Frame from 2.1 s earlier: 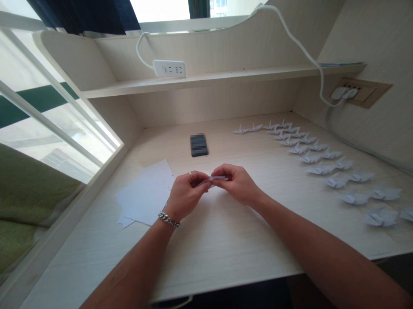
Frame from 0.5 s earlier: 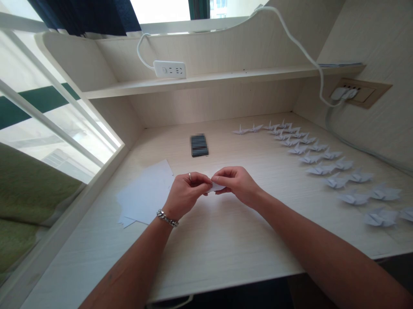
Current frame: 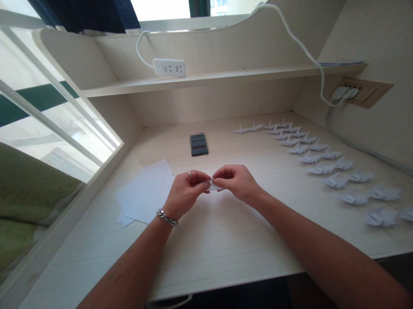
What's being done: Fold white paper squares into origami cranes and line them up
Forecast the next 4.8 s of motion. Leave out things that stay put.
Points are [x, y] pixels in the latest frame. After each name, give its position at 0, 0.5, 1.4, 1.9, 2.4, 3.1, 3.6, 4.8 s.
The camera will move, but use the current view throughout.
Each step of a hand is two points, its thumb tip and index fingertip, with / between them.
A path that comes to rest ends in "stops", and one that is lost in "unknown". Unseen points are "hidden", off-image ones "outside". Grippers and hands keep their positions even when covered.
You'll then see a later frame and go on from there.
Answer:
partly folded white paper crane: [213, 185] [211, 184] [212, 189] [212, 183] [207, 174] [211, 177] [210, 181] [210, 183]
left hand: [213, 184]/[212, 180] [212, 181]/[208, 177] [212, 187]/[211, 182] [210, 182]/[208, 179] [203, 173]/[200, 170] [206, 176]/[203, 171] [212, 181]/[210, 177] [209, 180]/[209, 175]
right hand: [212, 181]/[213, 180] [211, 179]/[216, 176] [215, 185]/[215, 181] [220, 179]/[216, 176] [222, 172]/[214, 170] [215, 177]/[212, 176] [213, 181]/[210, 178] [216, 179]/[212, 179]

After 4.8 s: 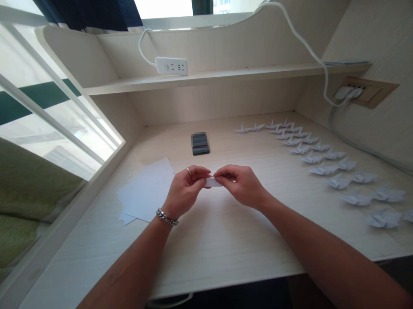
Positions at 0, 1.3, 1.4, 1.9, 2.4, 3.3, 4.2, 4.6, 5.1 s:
partly folded white paper crane: [212, 182] [214, 187] [214, 189] [215, 184] [211, 173] [211, 176] stops
left hand: [211, 179]/[210, 174] [213, 184]/[211, 182] [214, 186]/[214, 184] [211, 182]/[212, 178] [214, 178]/[210, 174] [214, 178]/[212, 178] [213, 178]/[212, 177] [212, 178]/[211, 178] [213, 178]/[208, 172]
right hand: [218, 179]/[214, 178] [217, 184]/[215, 187] [217, 186]/[216, 190] [221, 181]/[219, 186] [217, 173]/[215, 177] [215, 176]/[215, 175] stops

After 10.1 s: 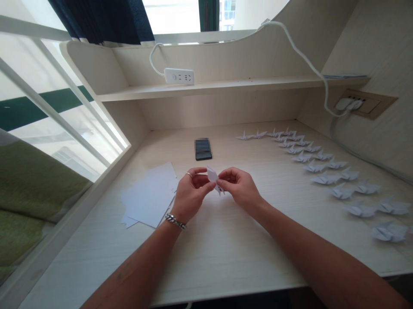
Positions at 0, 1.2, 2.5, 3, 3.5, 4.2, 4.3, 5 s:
partly folded white paper crane: [215, 180] [217, 186] [216, 186] [215, 187] [211, 181] [214, 183] [215, 183] [217, 190]
left hand: [217, 182]/[210, 174] [216, 187]/[216, 185] [217, 188]/[210, 181] [218, 188]/[206, 178] [212, 182]/[200, 176] [215, 183]/[210, 177] [215, 183]/[210, 177] [216, 188]/[215, 185]
right hand: [215, 182]/[219, 179] [219, 186]/[220, 183] [215, 187]/[219, 184] [215, 186]/[222, 181] [218, 181]/[217, 180] [216, 183]/[211, 177] [216, 183]/[212, 177] [218, 185]/[218, 183]

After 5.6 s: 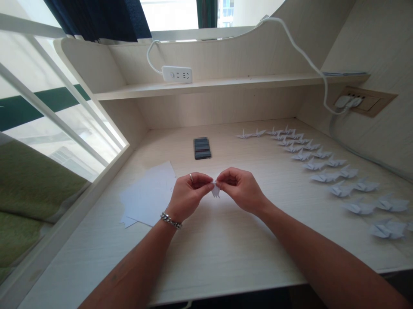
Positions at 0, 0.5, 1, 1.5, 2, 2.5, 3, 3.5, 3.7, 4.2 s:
partly folded white paper crane: [216, 189] [213, 189] [212, 191] [211, 190] [212, 192] [213, 181] [211, 183] [211, 182] [213, 182] [212, 176]
left hand: [216, 185]/[212, 182] [215, 184]/[212, 182] [213, 184]/[213, 182] [212, 183]/[213, 181] [213, 185]/[214, 183] [217, 184]/[212, 175] [219, 184]/[217, 179] [218, 184]/[216, 179] [220, 186]/[218, 178] [214, 177]/[208, 175]

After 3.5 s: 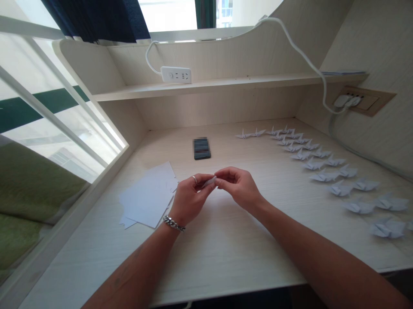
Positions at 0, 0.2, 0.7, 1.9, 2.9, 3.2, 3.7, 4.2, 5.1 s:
partly folded white paper crane: [210, 182] [212, 182] [211, 176] [212, 179] [214, 183] [215, 184] [215, 190] [216, 192] [215, 181]
left hand: [217, 184]/[216, 179] [219, 187]/[217, 178] [213, 177]/[207, 176] [213, 183]/[214, 184] [214, 186]/[215, 190] [213, 186]/[215, 187] [212, 190]/[215, 194] [213, 191]/[218, 195] [214, 186]/[219, 184]
right hand: [215, 181]/[215, 177] [216, 178]/[215, 175] [215, 179]/[217, 177] [215, 180]/[213, 180] [217, 183]/[217, 189] [217, 182]/[216, 187] [218, 187]/[219, 194] [219, 188]/[221, 194] [217, 181]/[213, 184]

